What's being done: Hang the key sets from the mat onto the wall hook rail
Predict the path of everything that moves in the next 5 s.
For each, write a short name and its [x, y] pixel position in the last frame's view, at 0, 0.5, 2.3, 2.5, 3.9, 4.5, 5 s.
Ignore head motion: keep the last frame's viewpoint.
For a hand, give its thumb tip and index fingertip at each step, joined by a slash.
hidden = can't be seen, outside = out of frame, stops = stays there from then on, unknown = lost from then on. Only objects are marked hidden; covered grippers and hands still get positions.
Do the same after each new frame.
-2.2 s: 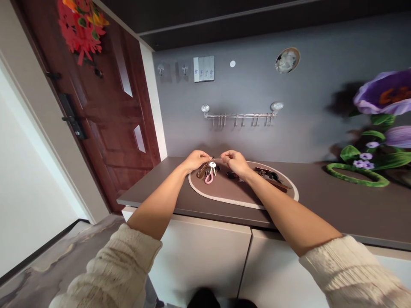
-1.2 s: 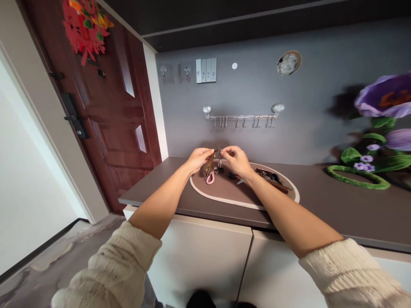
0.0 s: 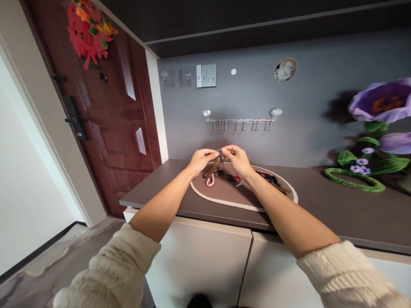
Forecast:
key set with brown leather strap: [214, 165] [212, 162] [210, 144] stops
silver key set: hidden hidden [208, 173] [208, 173] [208, 173] [211, 167] [213, 165]
left hand: [219, 153]/[219, 154] [216, 151]/[217, 150] [203, 149]/[206, 152] [204, 149]/[206, 153] [207, 168]/[211, 169] [209, 162]/[211, 162] [212, 156]/[212, 155]
right hand: [222, 149]/[221, 151] [220, 151]/[220, 153] [217, 135]/[216, 136] [217, 137]/[215, 137] [220, 168]/[217, 169] [216, 166]/[215, 165] [214, 159]/[215, 159]

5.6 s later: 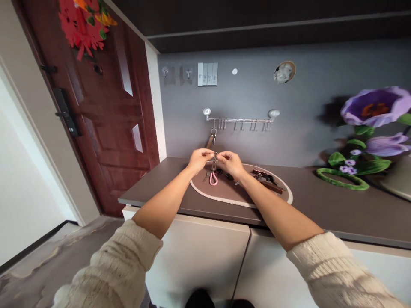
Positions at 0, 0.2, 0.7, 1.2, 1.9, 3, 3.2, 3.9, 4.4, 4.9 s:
silver key set: [215, 161] [216, 160] [220, 142] [218, 136] stops
key set with pink loop: [213, 178] [213, 178] [213, 178] [213, 178] [213, 178] [213, 178] [213, 178] [212, 176] [216, 173] [218, 165]
left hand: [215, 154]/[215, 153] [213, 151]/[214, 152] [209, 151]/[211, 157] [208, 152]/[210, 156] [208, 152]/[210, 157] [210, 159]/[212, 158] [210, 162]/[213, 161] [211, 166]/[213, 167] [210, 158]/[211, 158] [212, 151]/[211, 149]
right hand: [217, 155]/[217, 158] [218, 155]/[218, 157] [223, 138]/[222, 140] [222, 131]/[221, 130] [221, 132]/[220, 132] [226, 141]/[224, 141] [225, 155]/[223, 153] [222, 165]/[219, 164] [222, 164]/[218, 162] [220, 159]/[217, 157]

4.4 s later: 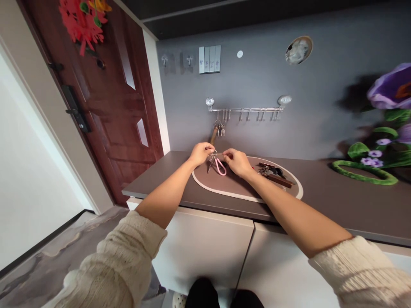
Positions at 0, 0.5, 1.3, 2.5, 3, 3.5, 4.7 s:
key set with pink loop: [219, 165] [220, 157] [222, 157] [223, 129] [222, 131] stops
small black-headed key: [210, 168] [210, 168] [210, 168] [210, 168] [210, 168] [210, 168] [221, 163]
left hand: [214, 150]/[215, 151] [216, 143]/[214, 141] [221, 144]/[221, 142] [218, 146]/[220, 148] [217, 146]/[219, 148] [216, 147]/[219, 149] [224, 162]/[225, 159]
right hand: [226, 157]/[222, 155] [224, 151]/[221, 149] [223, 149]/[219, 149] [232, 121]/[230, 121] [230, 121]/[229, 121] [230, 123]/[229, 123] [235, 149]/[233, 147]

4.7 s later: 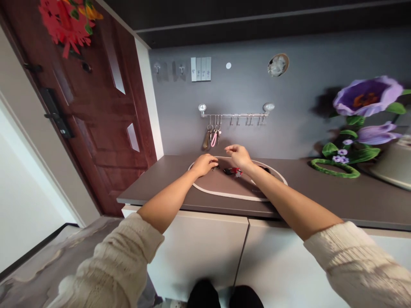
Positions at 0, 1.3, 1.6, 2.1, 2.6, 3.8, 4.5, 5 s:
small black-headed key: [215, 166] [217, 160] [219, 159] [220, 159] [222, 156] [222, 129] stops
left hand: [217, 164]/[219, 161] [218, 158]/[219, 159] [218, 161]/[220, 158] [219, 163]/[219, 155] [222, 152]/[223, 152] [218, 149]/[217, 156] [218, 149]/[217, 157] [223, 159]/[225, 157]
right hand: [228, 151]/[225, 150] [220, 159]/[217, 159] [221, 159]/[218, 160] [223, 156]/[220, 157] [224, 151]/[224, 153] [225, 125]/[223, 126] [226, 129]/[223, 130] [235, 134]/[233, 136]

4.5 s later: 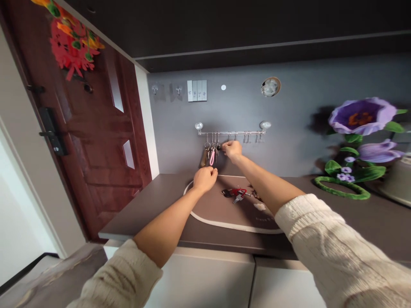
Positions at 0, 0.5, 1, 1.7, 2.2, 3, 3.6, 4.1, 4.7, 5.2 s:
black-headed key bunch: [227, 193] [227, 193] [227, 193] [223, 187] [223, 185] [231, 176] [233, 149] [229, 147] [230, 150] [229, 151]
left hand: [216, 169]/[215, 177] [221, 180]/[223, 177] [220, 194]/[225, 191] [222, 181]/[222, 182] [223, 178]/[223, 177] [222, 173]/[222, 172] [222, 174]/[223, 179] stops
right hand: [223, 146]/[220, 147] [232, 153]/[231, 155] [231, 181]/[228, 178] [227, 181]/[226, 181] [226, 179]/[225, 181] [234, 170]/[233, 173] [235, 144]/[233, 146] [232, 142]/[229, 144] [232, 145]/[230, 148] [236, 148]/[233, 149]

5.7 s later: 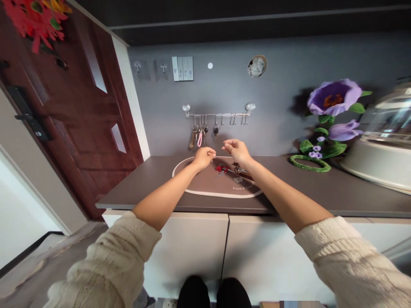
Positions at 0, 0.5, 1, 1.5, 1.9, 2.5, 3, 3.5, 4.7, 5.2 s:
red-headed key set: [221, 169] [221, 169] [222, 170] [221, 169] [221, 165] [221, 164] [225, 160] [226, 139] [224, 133] [224, 133]
left hand: [215, 155]/[217, 154] [220, 164]/[221, 166] [220, 165]/[220, 167] [220, 159]/[220, 160] [220, 155]/[220, 156] [224, 153]/[222, 154] [219, 150]/[220, 154] [217, 151]/[218, 157] stops
right hand: [225, 144]/[223, 143] [231, 162]/[227, 161] [229, 165]/[225, 164] [226, 161]/[224, 160] [225, 157]/[222, 158] [226, 154]/[225, 156] [229, 150]/[228, 153] [231, 131]/[231, 132] [226, 124]/[224, 126] [227, 128]/[226, 129]

